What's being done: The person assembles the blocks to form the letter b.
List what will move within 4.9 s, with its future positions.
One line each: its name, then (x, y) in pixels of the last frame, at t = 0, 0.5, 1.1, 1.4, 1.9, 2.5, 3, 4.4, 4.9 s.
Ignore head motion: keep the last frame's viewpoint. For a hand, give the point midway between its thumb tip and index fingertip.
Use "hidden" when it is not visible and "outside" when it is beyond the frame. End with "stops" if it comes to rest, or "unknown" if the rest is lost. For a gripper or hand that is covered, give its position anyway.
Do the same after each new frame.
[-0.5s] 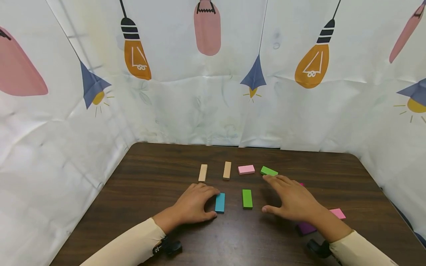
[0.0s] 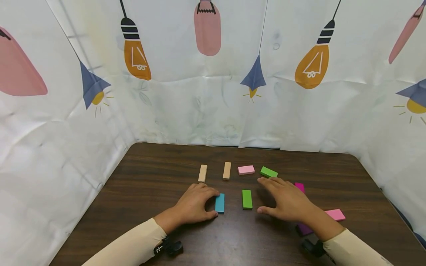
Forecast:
blue block: (220, 203) (220, 208) (220, 224) (220, 232) (219, 236) stops
green block: (247, 199) (247, 199) (247, 199) (247, 199) (247, 199) (247, 199) (240, 200) (222, 211) (220, 213)
left hand: (212, 206) (212, 211) (212, 228) (211, 237) (212, 240) stops
right hand: (252, 197) (248, 197) (245, 198) (243, 201) (242, 203) (242, 203) (235, 205) (217, 217) (216, 218)

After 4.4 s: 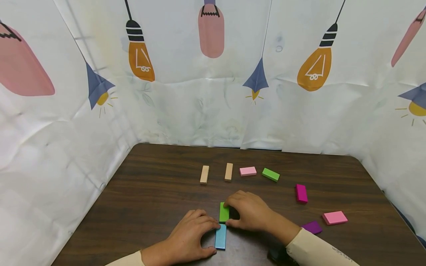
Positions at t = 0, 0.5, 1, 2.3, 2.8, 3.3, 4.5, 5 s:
right hand: (219, 218) (218, 218) (217, 217) (223, 188) (224, 177) (223, 173) (222, 175) (220, 181)

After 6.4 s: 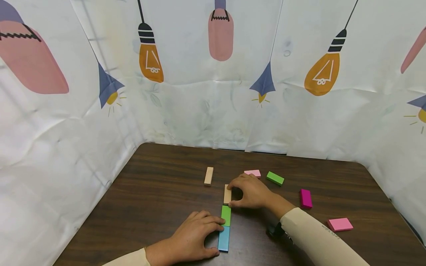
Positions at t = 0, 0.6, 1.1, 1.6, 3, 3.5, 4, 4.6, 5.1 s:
plain wooden block: (208, 176) (208, 176) (208, 176) (208, 176) (208, 176) (208, 176) (212, 173) (221, 174) (229, 175)
right hand: (222, 199) (222, 200) (223, 195) (219, 182) (202, 176) (201, 179) (204, 177) unknown

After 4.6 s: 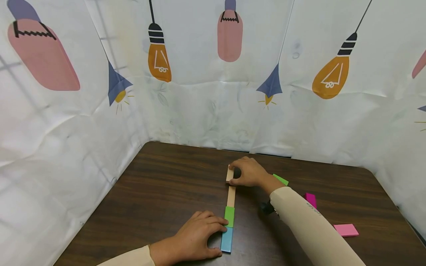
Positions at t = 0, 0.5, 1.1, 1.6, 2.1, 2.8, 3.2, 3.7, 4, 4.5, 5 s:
light pink block: (258, 175) (258, 175) (258, 175) (258, 175) (258, 175) (258, 175) (258, 175) (257, 175) (257, 176) (257, 177) (254, 182)

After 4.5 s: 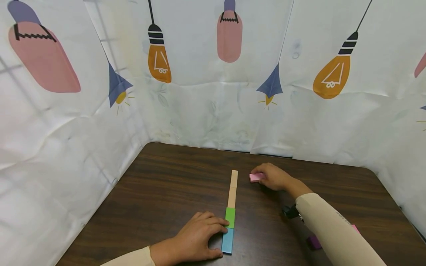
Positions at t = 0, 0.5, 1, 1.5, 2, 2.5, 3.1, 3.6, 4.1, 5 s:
light pink block: (257, 177) (254, 183) (252, 190) (250, 195) (247, 198) stops
right hand: (250, 179) (248, 185) (246, 191) (242, 197) (239, 200) (237, 203) (237, 203) (238, 201) (251, 193) (274, 184)

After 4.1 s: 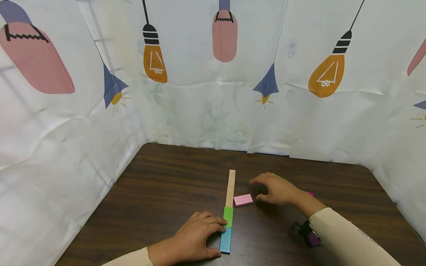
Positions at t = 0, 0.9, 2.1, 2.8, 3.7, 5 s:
green block: (278, 180) (278, 180) (278, 180) (276, 185) (270, 195) (264, 201)
right hand: (248, 192) (270, 183) (272, 181) (271, 186) (263, 197) (258, 204)

